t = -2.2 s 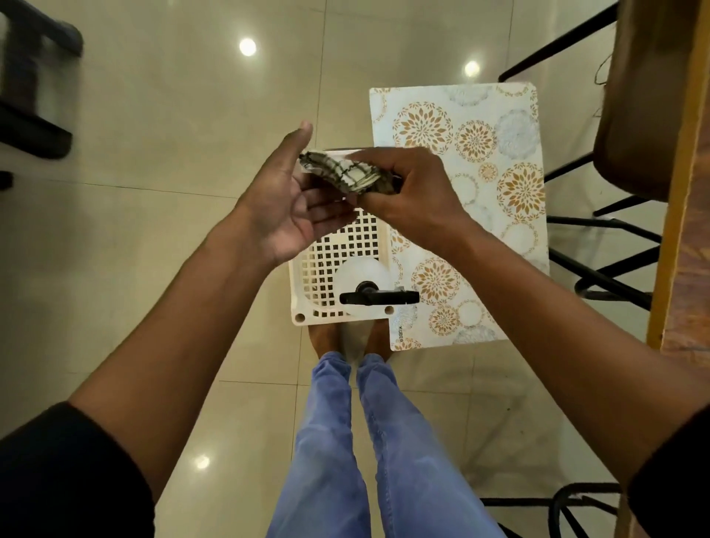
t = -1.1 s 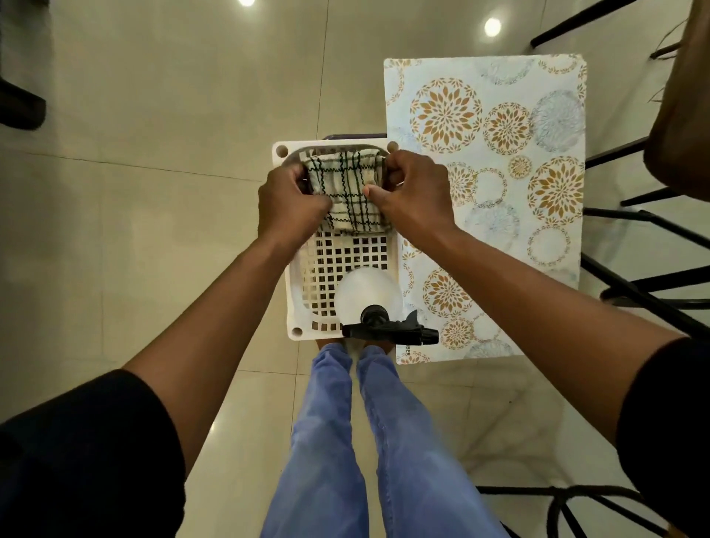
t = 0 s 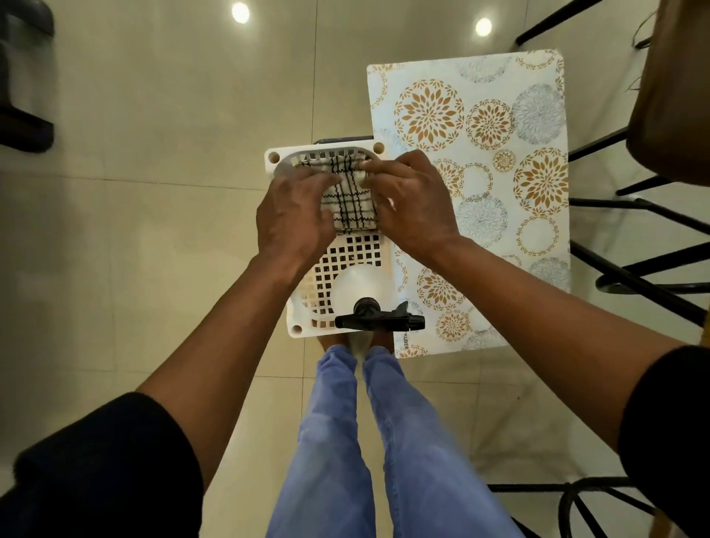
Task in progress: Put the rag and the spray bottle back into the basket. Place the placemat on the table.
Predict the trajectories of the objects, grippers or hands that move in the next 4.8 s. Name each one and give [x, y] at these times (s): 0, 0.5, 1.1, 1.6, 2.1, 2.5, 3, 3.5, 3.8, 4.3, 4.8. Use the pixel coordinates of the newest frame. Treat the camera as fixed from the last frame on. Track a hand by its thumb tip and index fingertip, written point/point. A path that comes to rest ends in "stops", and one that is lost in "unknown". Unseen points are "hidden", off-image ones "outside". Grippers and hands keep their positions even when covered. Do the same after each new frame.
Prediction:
white floral placemat: [477, 205] [477, 205] [461, 205] [453, 202] [458, 202] [461, 201] [495, 233] [485, 162] [437, 80] outside [623, 131]
left hand: [327, 204]/[337, 171] [521, 271]/[537, 258] [414, 365]/[411, 378] unknown
right hand: [378, 189]/[367, 181] [495, 255]/[492, 242] [458, 344]/[462, 350] [461, 343]/[463, 343] [468, 343]/[468, 335] [472, 338]/[476, 327] [487, 351]/[492, 337] [507, 346]/[505, 315] [529, 355]/[528, 300] outside unknown

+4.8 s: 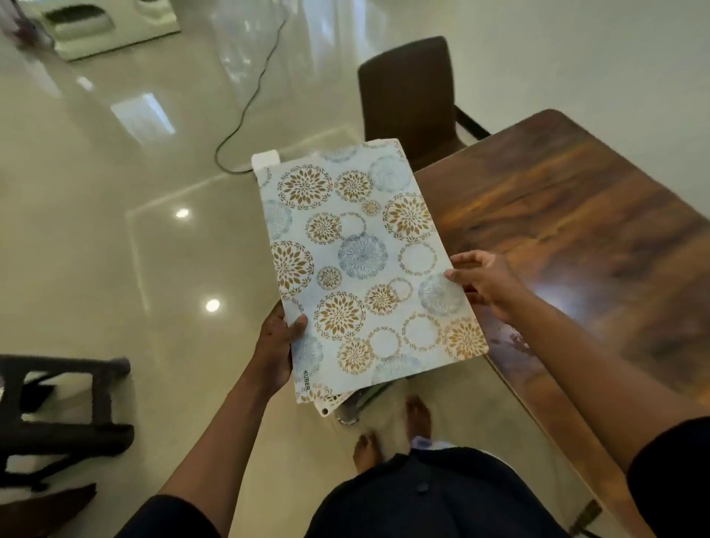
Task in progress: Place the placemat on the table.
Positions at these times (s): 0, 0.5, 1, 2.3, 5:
white floral placemat: [357, 263] [502, 275] [684, 363] outside hidden
white floral placemat: hidden hidden [515, 401] outside hidden
left hand: [304, 321]/[305, 298] [415, 307]/[423, 286] [573, 329]/[572, 316] outside unknown
right hand: [446, 274]/[450, 264] [589, 334]/[608, 326] outside outside unknown

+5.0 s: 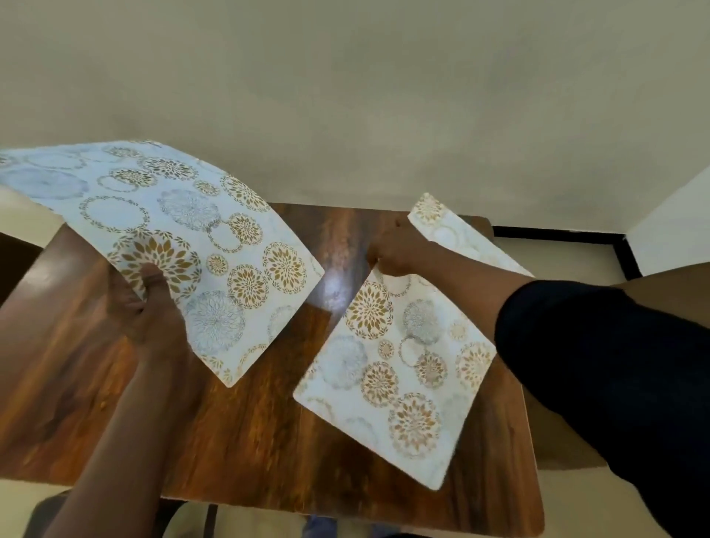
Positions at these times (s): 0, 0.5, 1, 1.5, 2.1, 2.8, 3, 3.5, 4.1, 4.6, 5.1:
white floral placemat: hidden hidden [280, 269] [327, 289] [335, 299] [342, 305] [344, 305] [345, 310] [339, 312] [339, 313] [337, 318]

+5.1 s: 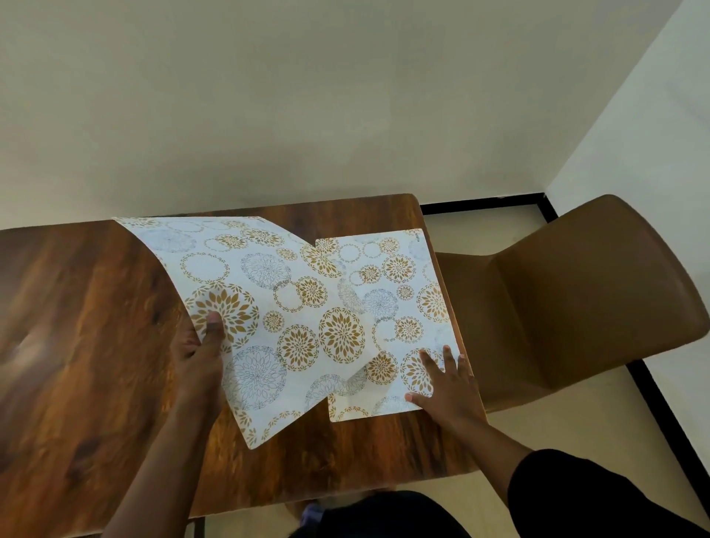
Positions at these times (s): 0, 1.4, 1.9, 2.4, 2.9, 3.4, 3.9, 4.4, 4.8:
white floral placemat: [385, 317] [389, 288] [389, 288] [389, 288] [389, 288] [389, 288] [389, 288] hidden hidden
white floral placemat: [266, 305] [110, 368] [53, 384] [75, 402] outside outside outside outside [4, 364]
left hand: [214, 319]/[223, 307] outside/[24, 403] outside outside outside outside outside outside/[21, 419] [26, 423]/[34, 412]
right hand: [406, 390]/[427, 347] [196, 330]/[211, 311] [145, 348]/[145, 333] [153, 331]/[133, 323] [23, 333]/[16, 304] outside/[14, 413] [52, 352]/[59, 323] [69, 324]/[68, 307] [68, 316]/[73, 299]

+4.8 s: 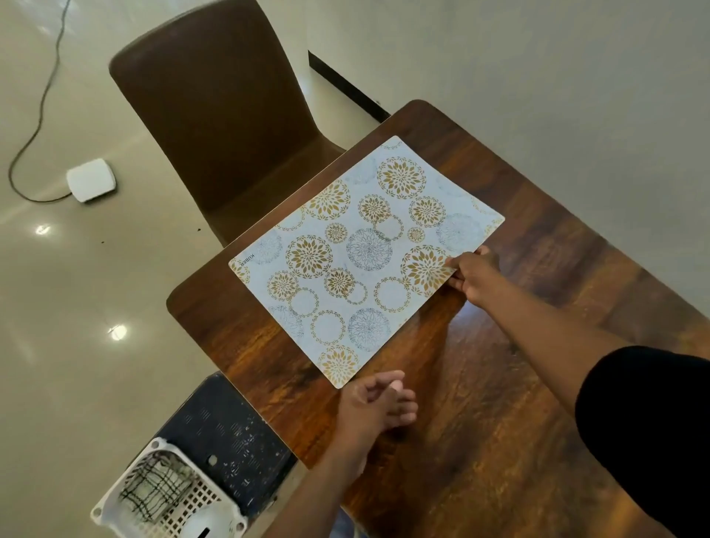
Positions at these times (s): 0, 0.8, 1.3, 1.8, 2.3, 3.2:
left hand: [397, 383]/[403, 373] [346, 382]/[306, 339] [341, 386]/[307, 340] [342, 380]/[303, 338] [341, 377]/[301, 336] [338, 376]/[302, 337]
right hand: [448, 266]/[459, 249] [438, 293]/[452, 259] stops

